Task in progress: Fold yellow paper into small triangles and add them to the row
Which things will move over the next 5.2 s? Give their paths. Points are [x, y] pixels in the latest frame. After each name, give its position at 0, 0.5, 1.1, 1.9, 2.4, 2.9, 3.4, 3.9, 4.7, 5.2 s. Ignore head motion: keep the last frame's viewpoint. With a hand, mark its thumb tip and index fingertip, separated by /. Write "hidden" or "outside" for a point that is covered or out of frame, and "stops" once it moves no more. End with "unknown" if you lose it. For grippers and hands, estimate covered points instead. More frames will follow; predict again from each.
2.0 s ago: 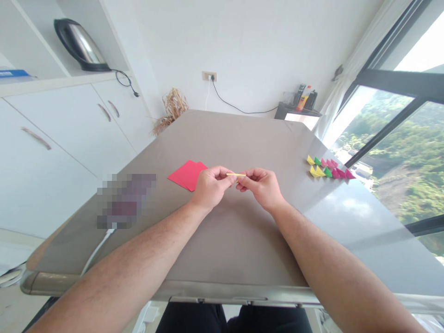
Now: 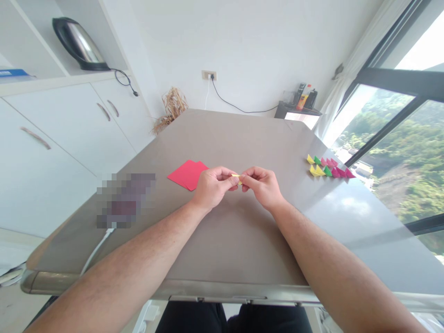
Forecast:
small folded yellow paper: [238, 179] [238, 180] [239, 184] [239, 183] [237, 185] [237, 186] [235, 175] [234, 169] [238, 174] [238, 176]
left hand: [244, 178]/[238, 179] [244, 178]/[238, 178] [243, 177]/[237, 181] [240, 179]/[237, 183] [238, 179]/[236, 183] [237, 180]/[235, 185] [241, 175]/[236, 175] [237, 173]/[230, 168] [244, 181]/[241, 172] [244, 180]/[242, 174]

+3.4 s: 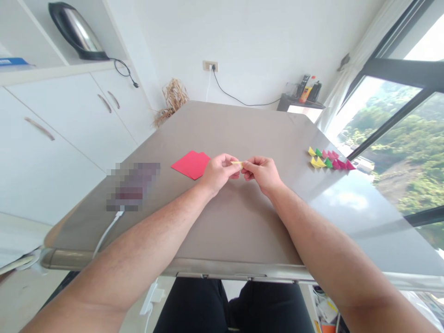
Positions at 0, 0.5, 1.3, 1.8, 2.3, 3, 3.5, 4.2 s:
left hand: [243, 164]/[238, 164] [239, 163]/[232, 158] [246, 170]/[243, 162] [246, 169]/[243, 163] [244, 167]/[239, 161] [244, 169]/[240, 162] [241, 167]/[239, 162] [236, 157]/[233, 161]
right hand: [242, 164]/[245, 169] [242, 165]/[243, 171] [239, 167]/[240, 167] [241, 166]/[241, 164] [242, 168]/[239, 168] [244, 169]/[240, 168] [244, 168]/[242, 163] [243, 168]/[236, 170]

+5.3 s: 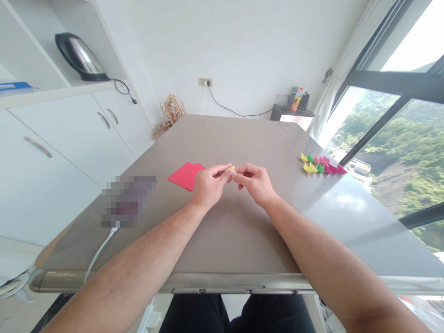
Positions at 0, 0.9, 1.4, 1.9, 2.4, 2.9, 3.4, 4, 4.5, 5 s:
left hand: [234, 170]/[232, 165] [233, 171]/[235, 168] [235, 171]/[236, 169] [236, 172]/[238, 172] [233, 168]/[235, 169] [235, 170]/[234, 171] [233, 168]/[232, 168] [235, 172]/[232, 175] stops

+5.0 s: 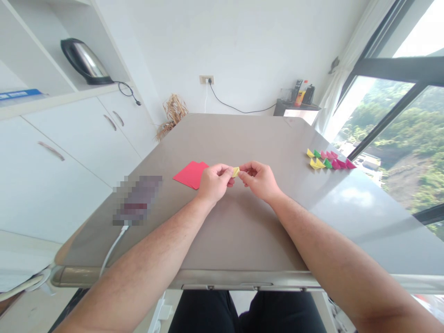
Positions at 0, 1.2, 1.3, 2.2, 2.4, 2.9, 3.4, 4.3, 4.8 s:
left hand: [234, 168]/[234, 173] [240, 172]/[241, 180] [238, 173]/[240, 181] [237, 177]/[242, 182] [237, 179]/[243, 182] [237, 179]/[243, 184] [236, 174]/[238, 174] [239, 178]/[238, 174] [241, 173]/[237, 176]
right hand: [240, 173]/[241, 174] [242, 174]/[243, 178] [242, 174]/[243, 178] [246, 177]/[246, 182] [246, 177]/[247, 184] [246, 178]/[248, 184] [241, 176]/[242, 179] [243, 179]/[243, 184] [242, 174]/[235, 179]

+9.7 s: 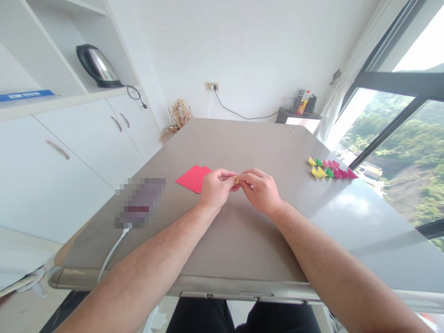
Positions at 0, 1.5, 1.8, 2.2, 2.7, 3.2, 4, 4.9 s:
right hand: [242, 181]/[237, 184] [243, 184]/[243, 183] [245, 180]/[242, 177] [241, 179]/[243, 179] [242, 179]/[244, 179] [242, 182]/[243, 183] [242, 180]/[245, 184] [239, 182]/[242, 186]

